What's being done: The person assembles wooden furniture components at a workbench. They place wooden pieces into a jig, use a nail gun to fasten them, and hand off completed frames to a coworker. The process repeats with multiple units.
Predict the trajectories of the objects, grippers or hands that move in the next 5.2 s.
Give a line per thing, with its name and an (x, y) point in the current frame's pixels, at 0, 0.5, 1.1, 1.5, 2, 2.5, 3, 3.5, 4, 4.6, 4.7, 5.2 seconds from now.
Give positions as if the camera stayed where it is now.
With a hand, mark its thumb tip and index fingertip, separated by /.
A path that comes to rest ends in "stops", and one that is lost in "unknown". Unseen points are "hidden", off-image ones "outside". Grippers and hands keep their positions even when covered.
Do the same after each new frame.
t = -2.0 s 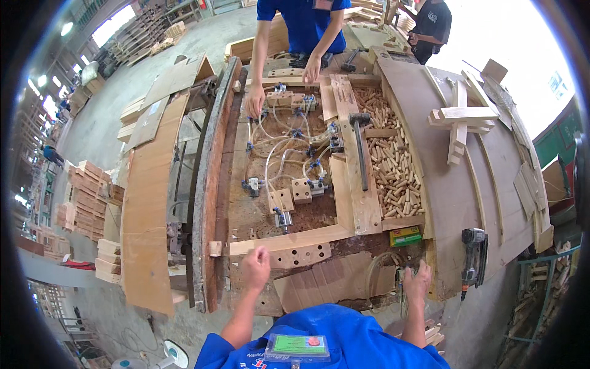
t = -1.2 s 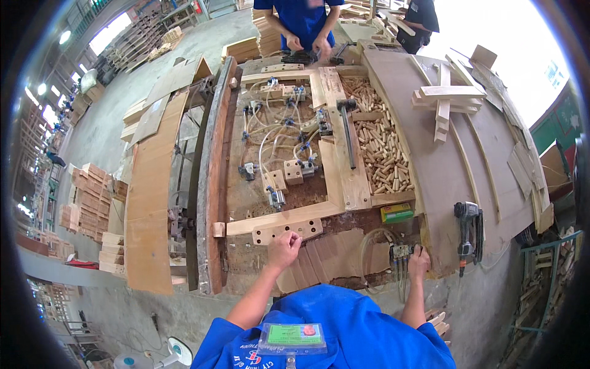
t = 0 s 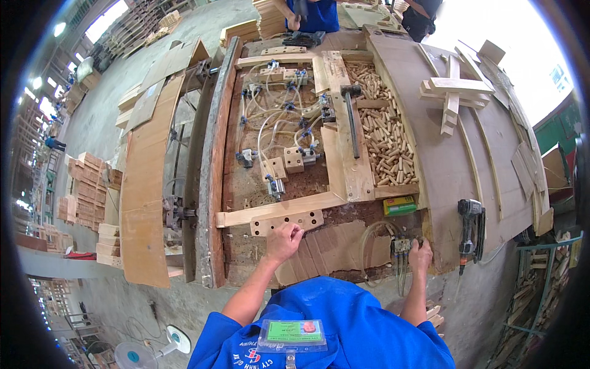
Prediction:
black rubber mallet: (351, 113) (351, 113) (349, 109) (359, 100) (353, 169) (353, 154) (353, 124) (349, 127) (347, 132) stops
pneumatic nail gun: (471, 228) (471, 228) (471, 228) (471, 228) (471, 228) (471, 228) (471, 228) hidden hidden hidden hidden (449, 222)
left hand: (303, 231)/(298, 230) (320, 230)/(316, 206) (321, 230)/(318, 207) (320, 229)/(316, 206) (321, 230)/(317, 206) (319, 227)/(315, 205) (323, 229)/(318, 207) (321, 229)/(315, 207) (321, 232)/(315, 208) (319, 225)/(314, 208) (318, 221)/(315, 209) (341, 229)/(335, 215)
right hand: (416, 238)/(421, 237) (358, 152)/(366, 145) (354, 125)/(356, 131) (350, 138)/(352, 144) (354, 194)/(355, 199) (358, 185)/(358, 194) (356, 147)/(363, 142) (350, 150)/(358, 138) (364, 153)/(367, 145) (372, 164)/(371, 160) (382, 165)/(380, 161) (453, 210)/(445, 205)

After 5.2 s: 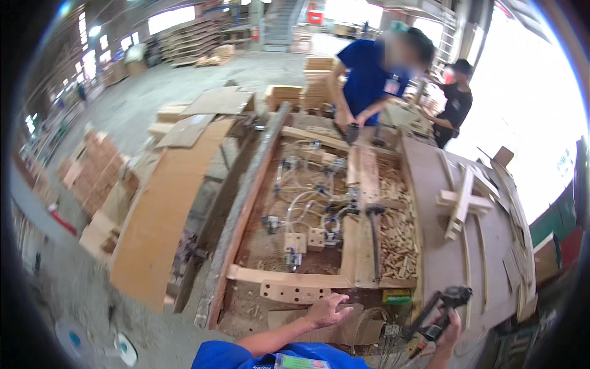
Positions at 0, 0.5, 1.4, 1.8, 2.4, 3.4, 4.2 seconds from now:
pneumatic nail gun: (439, 315) (378, 300) (364, 288) (364, 289) (367, 291) (397, 298) (455, 324)
left hand: (347, 307)/(343, 294) (364, 310)/(363, 297) (357, 299)/(351, 288) (357, 299)/(352, 288) (359, 300)/(353, 288) (363, 301)/(362, 290) (283, 222)/(278, 220)
right hand: (446, 304)/(440, 300) (392, 294)/(378, 295) (374, 277)/(362, 281) (374, 278)/(362, 281) (376, 280)/(364, 282) (409, 289)/(401, 289) (447, 319)/(463, 313)

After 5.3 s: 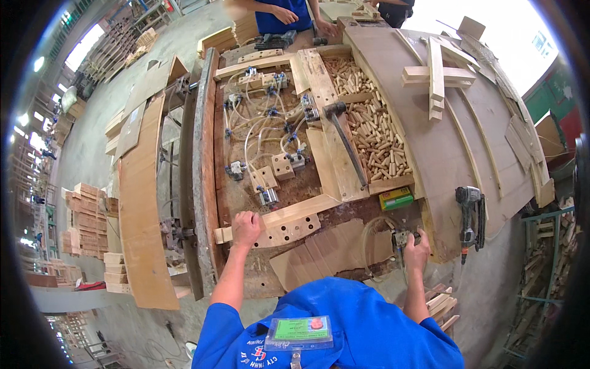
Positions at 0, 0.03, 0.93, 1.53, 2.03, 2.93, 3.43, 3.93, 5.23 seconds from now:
L-shaped wooden frame piece: (323, 202) (323, 202) (323, 202) (344, 174) (440, 85) (464, 66) stops
left hand: (258, 213)/(254, 217) (258, 213)/(255, 217) (267, 211)/(258, 218) (280, 219)/(272, 221) (388, 184)/(383, 169) (265, 222)/(264, 218) (276, 221)/(277, 216) (290, 243)/(290, 241) (274, 304)/(277, 301)
right hand: (412, 235)/(420, 228) (412, 234)/(420, 228) (411, 235)/(420, 227) (377, 234)/(385, 221) (355, 218)/(361, 201) (430, 60)/(428, 65) (425, 65)/(436, 68) (370, 174)/(366, 169) (298, 306)/(295, 293)

